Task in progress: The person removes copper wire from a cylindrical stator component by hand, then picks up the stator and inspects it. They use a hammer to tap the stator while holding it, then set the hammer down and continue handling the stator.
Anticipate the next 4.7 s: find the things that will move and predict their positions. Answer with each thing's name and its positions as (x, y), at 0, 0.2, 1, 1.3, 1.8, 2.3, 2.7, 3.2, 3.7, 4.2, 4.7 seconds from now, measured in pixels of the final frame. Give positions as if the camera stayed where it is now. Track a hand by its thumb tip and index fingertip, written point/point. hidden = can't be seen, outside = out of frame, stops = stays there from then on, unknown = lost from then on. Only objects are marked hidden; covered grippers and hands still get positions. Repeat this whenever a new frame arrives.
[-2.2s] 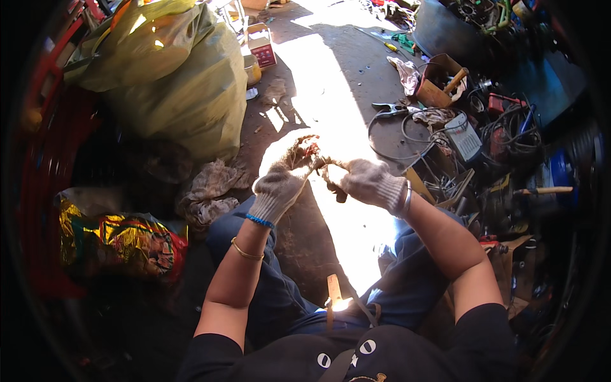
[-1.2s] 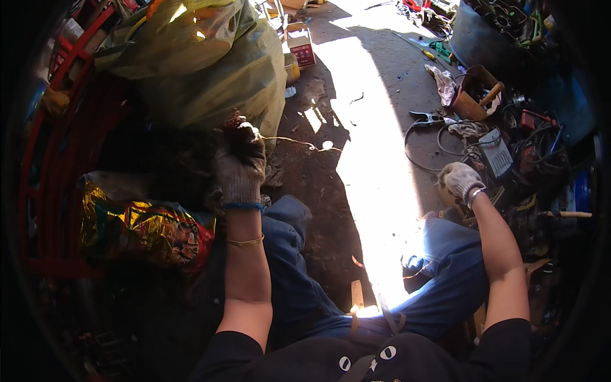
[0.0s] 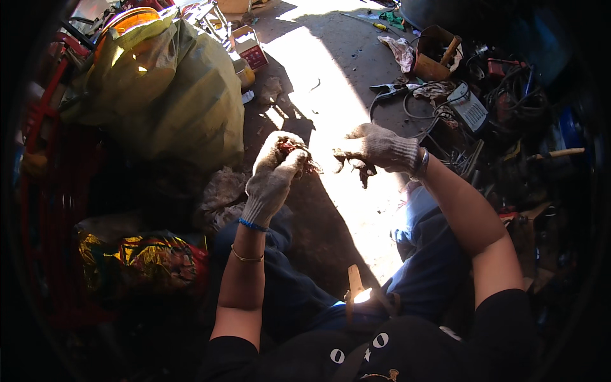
bundle of copper wire: (299, 157) (283, 146) (294, 157) (298, 158) (287, 147) (290, 151) (303, 158) (308, 169) (320, 175) (282, 147) (292, 157)
left hand: (299, 155)/(300, 150) (282, 144)/(280, 138) (275, 145)/(282, 140) (293, 151)/(290, 144) (266, 144)/(281, 139) (268, 143)/(267, 137) (290, 152)/(293, 146) (307, 171)/(302, 161) (314, 165)/(317, 167) (268, 147)/(277, 146) (282, 146)/(286, 149)
right hand: (337, 157)/(335, 151) (323, 163)/(318, 173) (362, 147)/(362, 131) (320, 177)/(328, 180) (310, 198)/(309, 206) (316, 203)/(316, 205) (313, 198)/(319, 205) (345, 173)/(350, 165) (342, 168)/(336, 159) (310, 220)/(305, 225) (307, 215)/(305, 221)

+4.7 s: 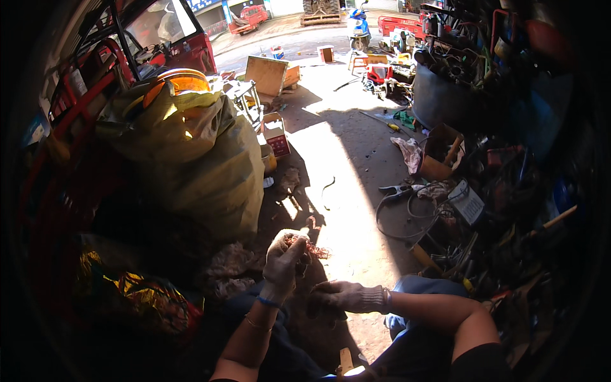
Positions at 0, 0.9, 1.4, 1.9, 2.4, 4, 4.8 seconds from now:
bundle of copper wire: (307, 248) (326, 283) (312, 252) (308, 244) (319, 262) (310, 261) (328, 263)
left hand: (301, 239)/(304, 242) (325, 265)/(330, 272) (311, 250)/(311, 244) (293, 238)/(298, 234) (317, 255)/(321, 251) (295, 249)/(301, 247) (328, 273)/(330, 263)
right hand: (313, 297)/(309, 302) (334, 291)/(341, 293) (318, 271)/(307, 288) (321, 273)/(319, 265) (358, 218)/(337, 243) (336, 245)/(332, 253) (334, 289)/(330, 261)

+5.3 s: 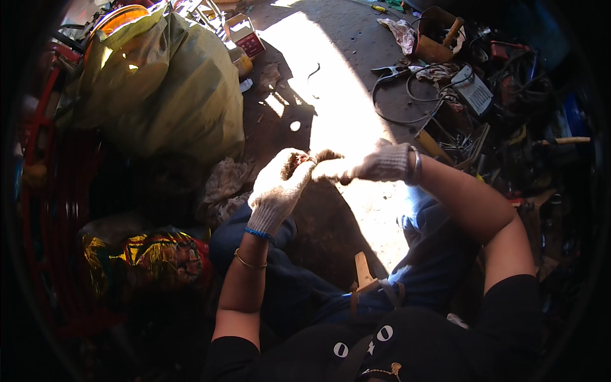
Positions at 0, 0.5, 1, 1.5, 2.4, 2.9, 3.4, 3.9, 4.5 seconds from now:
bundle of copper wire: (304, 159) (276, 166) (275, 148) (296, 148) (305, 169) (321, 175) (267, 151) (297, 145) (304, 157)
left hand: (309, 164)/(307, 162) (265, 144)/(271, 137) (248, 132)/(256, 125) (281, 139)/(278, 131) (309, 154)/(306, 141) (323, 177)/(328, 170) (263, 149)/(267, 129) (298, 161)/(297, 154) (303, 166)/(298, 156)
right hand: (333, 174)/(329, 171) (354, 84)/(343, 99) (319, 177)/(307, 186) (326, 148)/(316, 143) (319, 171)/(318, 166) (322, 155)/(326, 141) (328, 156)/(325, 153) (332, 155)/(320, 148) (342, 155)/(338, 148)

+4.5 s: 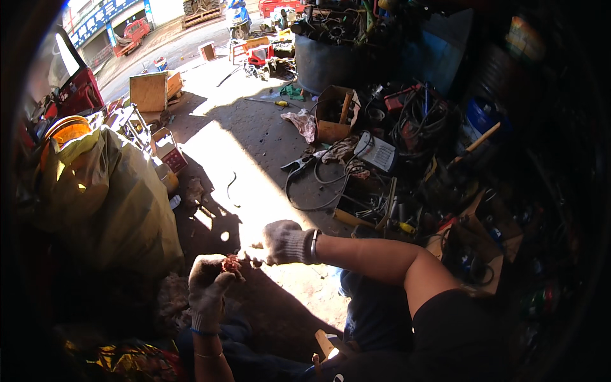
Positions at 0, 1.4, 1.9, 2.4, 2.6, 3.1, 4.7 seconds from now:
bundle of copper wire: (231, 265) (247, 271) (218, 261) (215, 261) (246, 276) (229, 278) (197, 260)
left hand: (231, 273)/(225, 266) (241, 278)/(215, 241) (220, 270)/(190, 241) (215, 264)/(189, 241) (241, 282)/(218, 245) (236, 273)/(211, 239) (192, 263)/(166, 238)
right hand: (262, 256)/(258, 252) (245, 258)/(242, 251) (248, 282)/(250, 276) (241, 272)/(241, 267) (240, 253)/(233, 245) (246, 265)/(244, 260) (235, 269)/(227, 266)

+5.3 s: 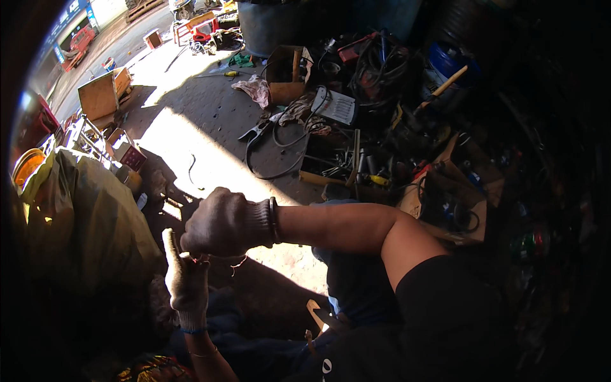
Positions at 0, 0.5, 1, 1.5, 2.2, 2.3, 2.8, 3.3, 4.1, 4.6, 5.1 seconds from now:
bundle of copper wire: (199, 259) (208, 264) (161, 252) (202, 269) (234, 268) (223, 269) (186, 281) (148, 268) (167, 260) (178, 264) (185, 262)
left hand: (201, 262)/(163, 234) (206, 265)/(172, 233) (166, 257)/(146, 240) (206, 274)/(197, 257) (222, 272)/(220, 268) (215, 273)/(211, 264) (191, 282)/(183, 258) (150, 269)/(138, 256) (159, 258)/(146, 254) (185, 267)/(181, 258) (182, 259)/(183, 254)
right hand: (211, 247)/(209, 240) (221, 248)/(214, 245) (209, 263)/(201, 256) (202, 219)/(198, 219) (206, 217)/(200, 215) (211, 204)/(209, 201) (223, 214)/(217, 213) (227, 278)/(225, 273) (212, 277)/(204, 278) (218, 253)/(223, 248) (227, 253)/(224, 248)

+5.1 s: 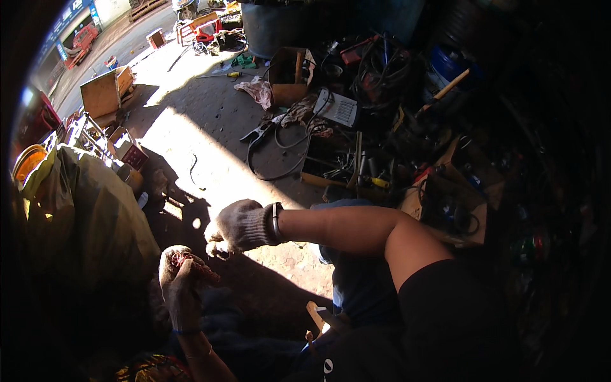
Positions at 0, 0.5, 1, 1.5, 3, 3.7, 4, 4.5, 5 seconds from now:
bundle of copper wire: (186, 262) (175, 262) (224, 276) (219, 274) (226, 266) (227, 260) (211, 239) (162, 301) (177, 271)
left hand: (183, 258)/(184, 254) (161, 257)/(177, 251) (237, 278)/(230, 267) (209, 265)/(215, 261) (229, 274)/(226, 255) (220, 268)/(217, 253) (208, 276)/(209, 261) (179, 321)/(178, 312) (181, 315)/(179, 305)
right hand: (228, 253)/(225, 248) (217, 278)/(219, 278) (233, 258)/(227, 254) (190, 255)/(190, 248) (215, 227)/(204, 225) (242, 246)/(236, 242) (247, 225)/(235, 219) (301, 233)/(302, 231) (262, 145)/(257, 148)

